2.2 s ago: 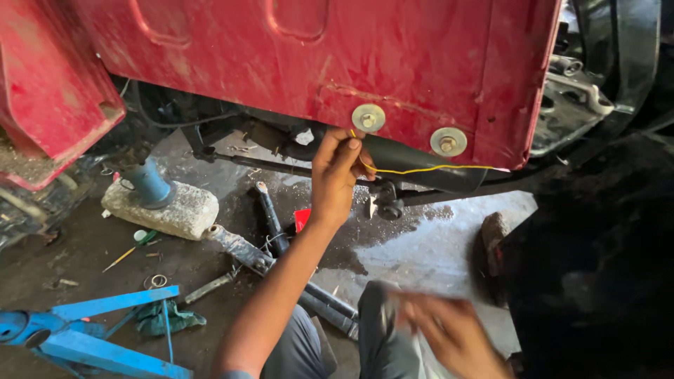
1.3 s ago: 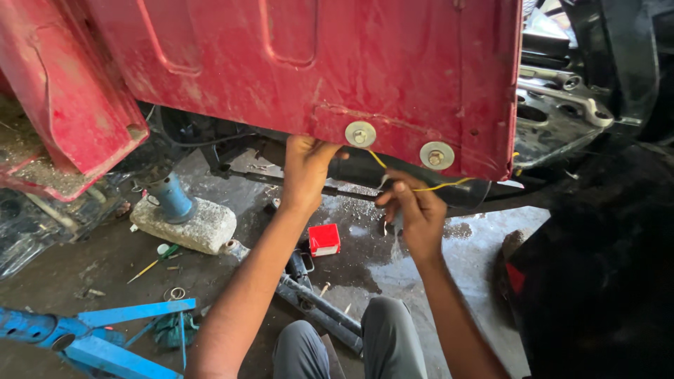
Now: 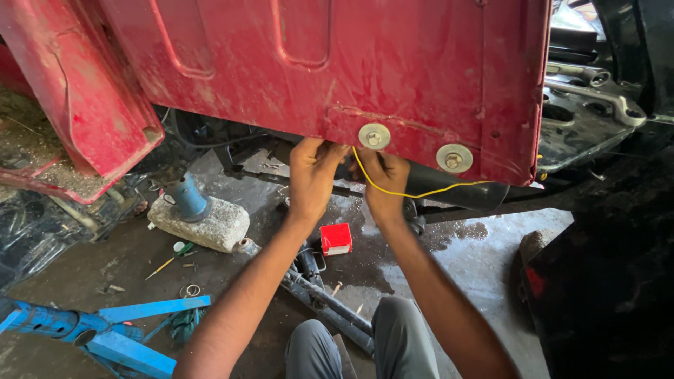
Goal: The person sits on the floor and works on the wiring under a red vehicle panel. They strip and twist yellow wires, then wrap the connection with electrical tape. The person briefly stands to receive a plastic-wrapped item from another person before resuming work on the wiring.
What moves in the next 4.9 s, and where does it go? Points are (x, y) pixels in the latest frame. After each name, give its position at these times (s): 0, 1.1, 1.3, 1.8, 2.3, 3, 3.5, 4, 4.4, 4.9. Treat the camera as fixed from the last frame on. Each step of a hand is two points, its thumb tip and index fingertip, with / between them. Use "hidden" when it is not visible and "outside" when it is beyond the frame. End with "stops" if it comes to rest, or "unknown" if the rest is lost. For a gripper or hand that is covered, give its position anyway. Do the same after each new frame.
yellow wire: (405, 195) (401, 190) (402, 188) (394, 181) (393, 184) (383, 168) (376, 156) (380, 163) (380, 169) (388, 189)
clear plastic strip: (366, 211) hidden hidden hidden (325, 205) (382, 190) (382, 189) (381, 189) (360, 191) (335, 168)
left hand: (347, 143)/(347, 138) (342, 146)/(346, 147) (341, 141)/(345, 141) (328, 139)/(328, 139) (325, 135)/(328, 137) (335, 141)/(334, 129) (335, 149)/(333, 138) (330, 150)/(328, 142) stops
right hand: (364, 146)/(352, 152) (358, 154)/(350, 165) (356, 156)/(349, 168) (350, 153)/(340, 149) (332, 171)/(321, 166) (380, 148)/(374, 153) (392, 202)/(384, 193) (372, 184)/(357, 179) (366, 154)/(353, 155) (355, 168)/(359, 155)

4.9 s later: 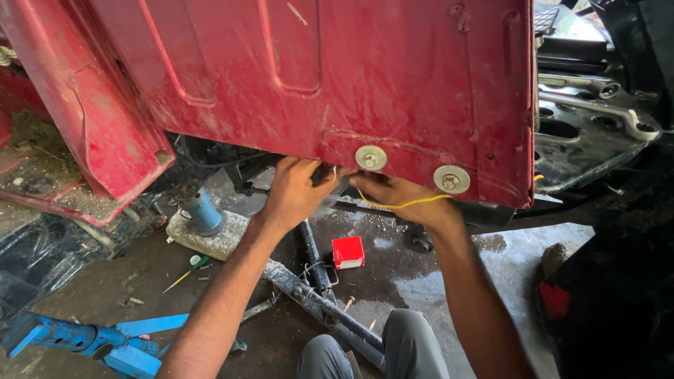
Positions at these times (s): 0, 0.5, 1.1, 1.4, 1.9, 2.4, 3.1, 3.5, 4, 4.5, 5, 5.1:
yellow wire: (396, 206) (397, 206) (399, 196) (390, 194) (425, 198) (349, 163) (345, 163) (344, 165) (345, 166) (343, 166) (340, 169) (336, 168)
clear plastic strip: (342, 187) (335, 199) (342, 171) (338, 172) (340, 172) (336, 172) (335, 187) (337, 183) (336, 177) (348, 177) (351, 189) (349, 192)
right hand: (362, 186)/(365, 173) (356, 184)/(351, 172) (355, 163)/(351, 161) (334, 181)/(334, 182) (355, 195)/(356, 188) (355, 168)/(352, 160) (356, 165)/(350, 159) (352, 170)/(350, 161) (351, 173)/(349, 163) (354, 168)/(352, 160) (353, 184)/(348, 178) (351, 185)/(346, 179)

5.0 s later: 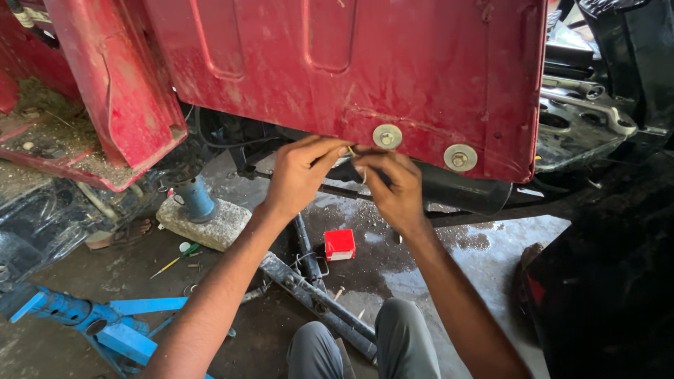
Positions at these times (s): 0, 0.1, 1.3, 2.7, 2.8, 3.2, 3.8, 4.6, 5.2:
yellow wire: (352, 152) (349, 150) (350, 150) (343, 151) (342, 152) (344, 146) (418, 166) (416, 166) (422, 167)
clear plastic strip: (361, 172) (359, 174) (339, 175) (336, 156) (333, 158) (346, 169) (355, 167) (368, 172) (339, 160)
left hand: (341, 150)/(345, 142) (340, 150)/(344, 141) (337, 148)/(350, 146) (328, 157)/(327, 156) (324, 157)/(319, 155) (336, 159)/(339, 161) (351, 150)/(342, 150) (341, 153)/(354, 152) (330, 170)/(325, 174)

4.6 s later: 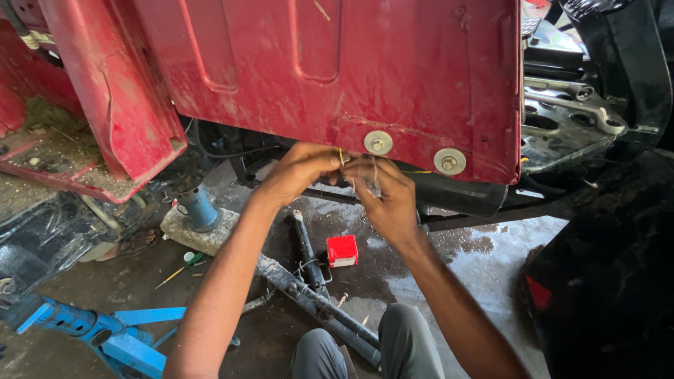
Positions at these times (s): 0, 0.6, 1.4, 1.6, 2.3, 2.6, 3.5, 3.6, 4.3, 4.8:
yellow wire: (413, 172) (418, 172) (414, 174) (414, 175) (416, 178) (418, 177) (390, 182) (383, 181) (382, 182) (386, 192)
clear plastic strip: (365, 179) (336, 168) (341, 177) (349, 177) (347, 177) (356, 167) (368, 166) stops
left hand: (338, 161)/(351, 159) (327, 179)/(323, 183) (331, 167)/(330, 159) (342, 163)/(340, 156) (346, 161)/(344, 160) (345, 163)/(342, 161) (346, 164)/(343, 161) (345, 163)/(342, 161) stops
right hand: (354, 178)/(349, 169) (357, 177)/(353, 170) (353, 182)/(352, 176) (353, 183)/(351, 174) (349, 188)/(347, 180) (361, 178)/(360, 165) (356, 196)/(372, 175) (352, 185)/(367, 165) (368, 185)/(386, 159) (379, 184)/(367, 169)

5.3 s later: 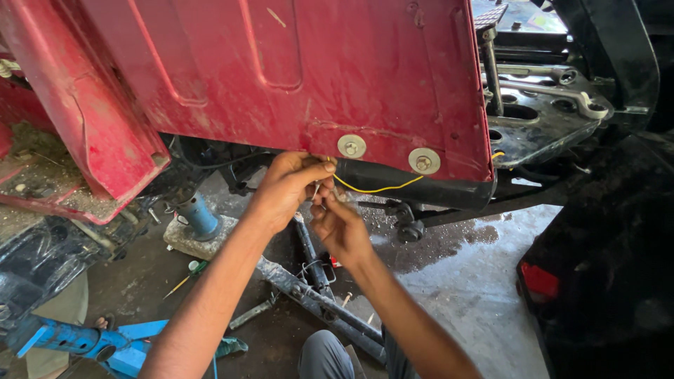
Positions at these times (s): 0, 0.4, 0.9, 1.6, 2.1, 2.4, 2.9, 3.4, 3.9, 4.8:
yellow wire: (372, 191) (373, 189) (380, 193) (379, 203) (377, 174) (350, 173) (341, 168) (332, 162) stops
clear plastic strip: (335, 192) (321, 185) (333, 181) (336, 190) (343, 170) (354, 168) (344, 164) (334, 165) hidden hidden
right hand: (331, 196)/(326, 190) (343, 231)/(344, 229) (334, 184)/(332, 179) (339, 199)/(331, 201) (365, 179)/(348, 170) (365, 179)/(363, 160) (355, 175)/(357, 166) (342, 160)/(344, 149) (353, 176)/(346, 164) (342, 166)/(348, 162)

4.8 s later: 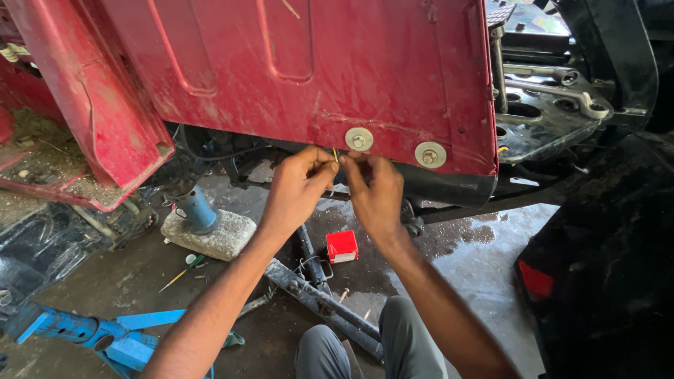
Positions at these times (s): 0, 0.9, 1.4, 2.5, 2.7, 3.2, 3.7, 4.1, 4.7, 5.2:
yellow wire: (336, 156) (337, 153) (345, 153) (333, 149) (335, 150) (338, 151) (330, 154) (332, 157) (333, 156) (395, 164)
clear plastic strip: hidden (314, 150) (313, 155) (328, 163) (327, 162) (327, 161) (326, 159) (331, 165) (333, 178) (335, 189)
left hand: (335, 165)/(334, 170) (323, 167)/(338, 167) (327, 152)/(330, 149) (330, 154)/(328, 146) (341, 148)/(341, 145) (333, 158)/(342, 156) (327, 163)/(325, 167) (333, 174)/(328, 171) (329, 175)/(327, 164) (329, 170)/(328, 162)
right hand: (346, 160)/(352, 156) (343, 166)/(344, 161) (350, 165)/(355, 163) (340, 167)/(343, 164) (341, 166)/(343, 160) (343, 165)/(348, 161) (341, 167)/(343, 163) (342, 169)/(344, 168) (343, 175)/(345, 171) (351, 184)/(347, 174)

